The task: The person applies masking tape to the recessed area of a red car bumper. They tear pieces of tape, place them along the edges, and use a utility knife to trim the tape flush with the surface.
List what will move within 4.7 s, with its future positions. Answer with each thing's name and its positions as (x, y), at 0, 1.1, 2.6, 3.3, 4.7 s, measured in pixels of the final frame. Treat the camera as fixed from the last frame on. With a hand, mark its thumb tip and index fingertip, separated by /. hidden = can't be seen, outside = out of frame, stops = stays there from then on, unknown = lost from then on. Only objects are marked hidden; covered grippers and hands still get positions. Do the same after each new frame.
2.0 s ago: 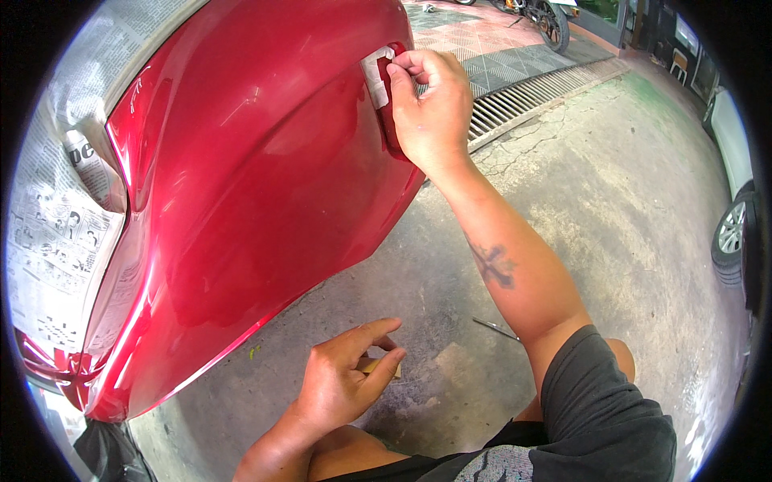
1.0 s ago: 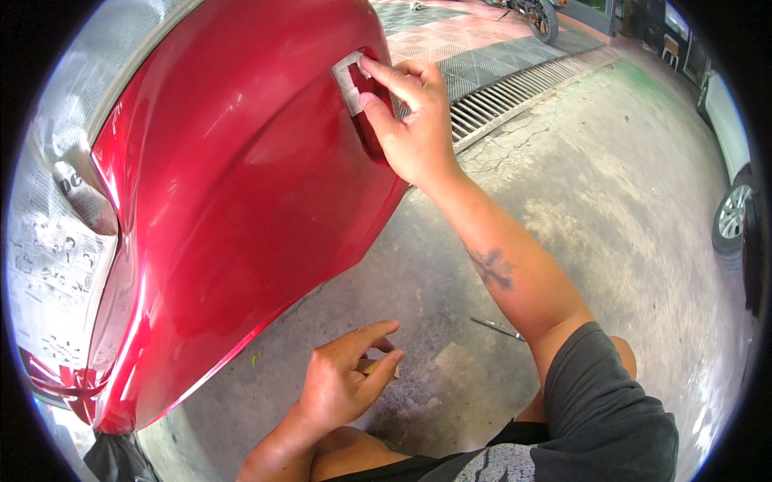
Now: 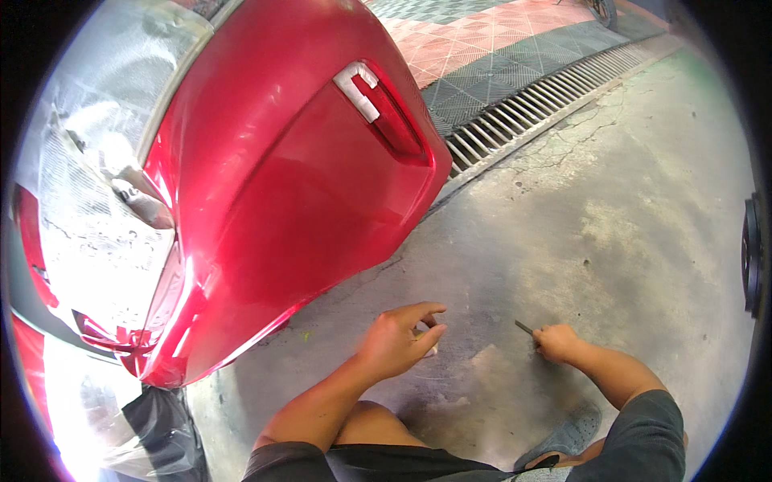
roll of masking tape: (427, 345) (398, 344) (405, 347) (406, 346) (423, 328)
slim metal utility knife: (530, 331) (404, 91) (387, 82) (398, 95) (493, 219)
left hand: (441, 331)/(442, 310) (414, 330)/(411, 311) (423, 340)/(422, 321) (422, 340)/(423, 321) (430, 327)/(427, 302)
right hand: (534, 353)/(538, 338) (410, 105)/(397, 74) (395, 103)/(385, 79) (403, 97)/(389, 79) (484, 226)/(479, 226)

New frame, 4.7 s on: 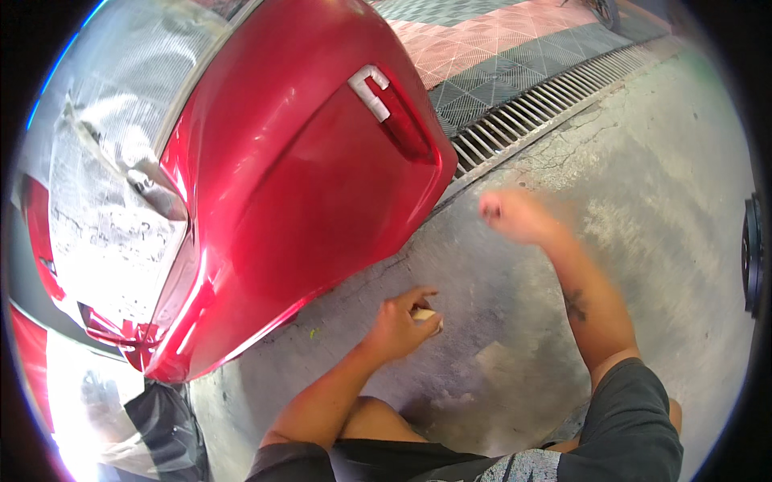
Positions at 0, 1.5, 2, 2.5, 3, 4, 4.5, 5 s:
roll of masking tape: (426, 318) (437, 203) (440, 202) (440, 222) (468, 198) (486, 85) (478, 52) (481, 59)
slim metal utility knife: (495, 212) (520, 342) stops
strip of masking tape: hidden hidden hidden hidden (445, 219) (430, 115) (424, 94) (426, 94)
left hand: (433, 316)/(430, 292) (433, 245)/(407, 206) (438, 235)/(409, 210) (406, 220)/(398, 217) (419, 224)/(409, 232) (457, 190)/(440, 147) (473, 172)/(427, 125) (481, 179)/(432, 124)
right hand: (486, 219)/(482, 219) (442, 248)/(422, 222) (454, 246)/(433, 222) (451, 261)/(428, 226) (465, 195)/(448, 161) (437, 108)/(439, 113) (422, 78)/(428, 81) (417, 81)/(425, 82)

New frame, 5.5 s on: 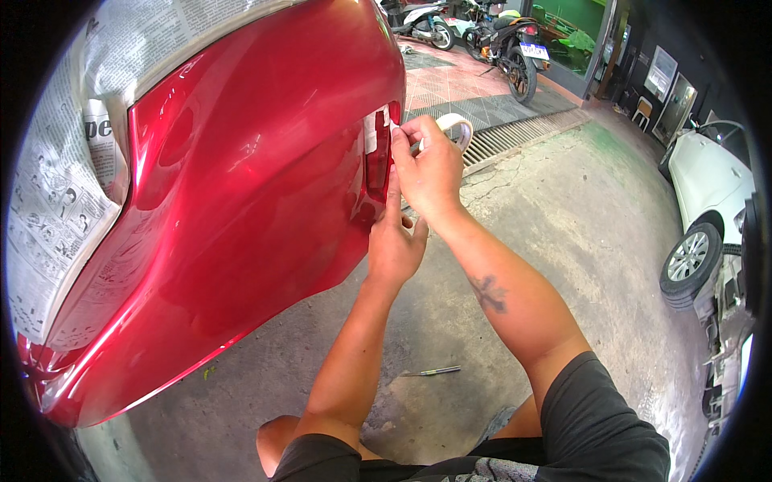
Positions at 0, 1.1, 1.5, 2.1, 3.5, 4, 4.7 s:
roll of masking tape: (452, 131) (453, 133) (448, 136) (476, 158) (409, 184) (432, 209) (440, 342)
slim metal utility knife: (433, 371) (433, 371) (433, 371) (433, 371) (433, 371) (433, 371) (418, 376)
strip of masking tape: (393, 135) (395, 139) (389, 134) (390, 147) (362, 144) (364, 143) (368, 140)
left hand: (422, 222)/(387, 172) (426, 216)/(384, 164) (428, 216)/(395, 176) (419, 221)/(383, 179) (359, 125)/(366, 122) (354, 168)/(370, 147) (349, 207)/(375, 153)
right hand: (395, 133)/(402, 136) (396, 128)/(404, 131) (387, 131)/(394, 133) (424, 145)/(430, 135) (361, 168)/(370, 163) (391, 188)/(397, 180) (440, 380)/(434, 370)

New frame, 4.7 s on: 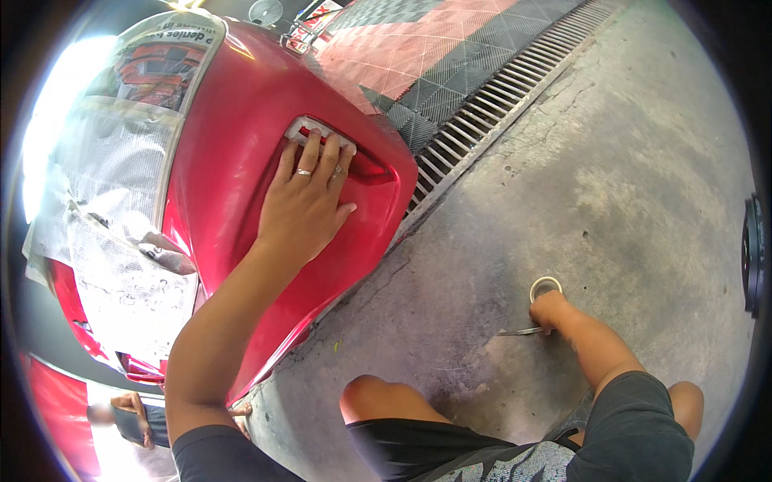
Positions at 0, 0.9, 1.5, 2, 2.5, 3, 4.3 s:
roll of masking tape: (546, 290) (503, 232) (427, 153) (421, 144) (421, 142) (404, 147) (409, 145)
slim metal utility knife: (523, 331) (422, 142) (373, 159) (366, 158) (367, 158) (364, 158) (369, 162)
left hand: (348, 205)/(344, 149) (458, 353)/(459, 331) (448, 359)/(450, 336) (448, 359)/(450, 336) (451, 359)/(452, 335) (449, 360)/(450, 336) (464, 354)/(467, 331)
right hand: (546, 335)/(542, 323) (424, 179)/(411, 148) (388, 171)/(365, 138) (385, 168)/(359, 140) (382, 167)/(364, 144) (366, 163)/(373, 151) (379, 170)/(377, 155)

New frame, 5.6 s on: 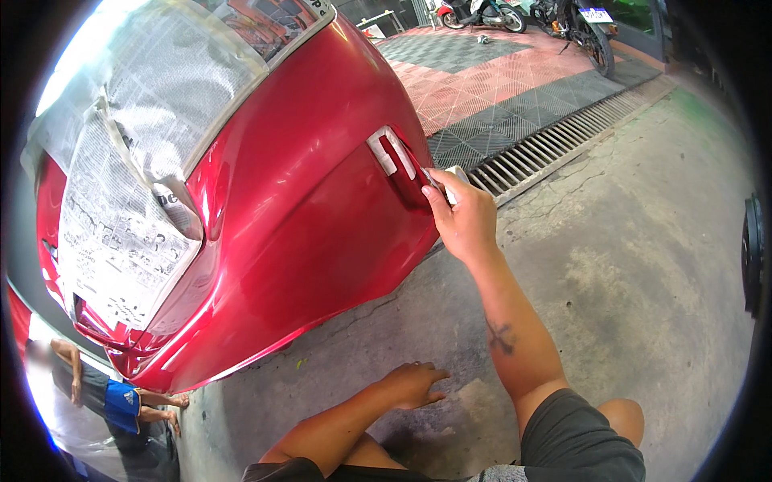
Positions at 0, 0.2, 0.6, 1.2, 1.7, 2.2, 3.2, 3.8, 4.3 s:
roll of masking tape: (455, 180) (451, 178) (461, 198) (485, 237) (502, 253) (516, 266) (448, 245) (455, 247) (454, 250)
slim metal utility knife: (433, 182) (427, 180) (437, 201) (477, 238) (513, 340) stops
left hand: (441, 398)/(446, 375) (440, 399)/(445, 377) (444, 396)/(449, 374) (446, 379)/(448, 359) (405, 209)/(411, 174) (401, 220)/(403, 188) (447, 276)/(425, 243) (449, 269)/(434, 246) (423, 258)/(414, 253)
right hand: (426, 187)/(428, 171) (424, 187)/(424, 171) (433, 209)/(434, 195) (471, 242)/(474, 231) (510, 336)/(517, 333) (504, 264)/(514, 254) (446, 281)/(440, 265) (449, 281)/(443, 263) (451, 272)/(446, 247)

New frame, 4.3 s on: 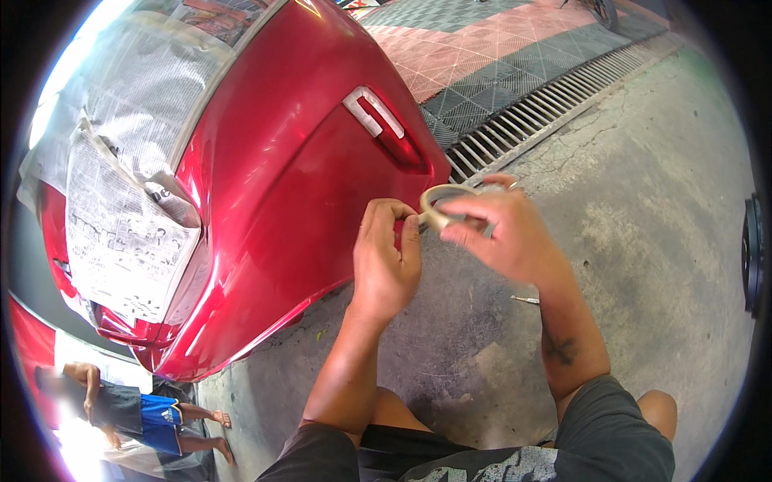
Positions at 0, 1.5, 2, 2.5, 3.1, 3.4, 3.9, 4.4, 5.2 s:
roll of masking tape: (450, 208) (529, 169) (494, 180) (491, 146) (482, 160) (476, 159) hidden hidden (485, 105)
strip of masking tape: hidden (443, 208) (454, 156) (448, 133) (442, 133) (440, 133) (443, 128) (446, 130) (441, 134)
left hand: (420, 219)/(410, 214) (420, 224)/(413, 232) (469, 206)/(454, 176) (463, 199)/(443, 161) (439, 165)/(456, 154) (444, 154)/(452, 141) (452, 148)/(457, 147) (452, 147)/(459, 143) (447, 152)/(453, 152)
right hand: (449, 232)/(442, 206) (540, 164)/(541, 150) (461, 132)/(465, 146) (437, 115)/(450, 120) (432, 121)/(447, 131) (428, 119)/(445, 130) (426, 116)/(443, 127) (431, 129)/(445, 126) (431, 130)/(438, 129)

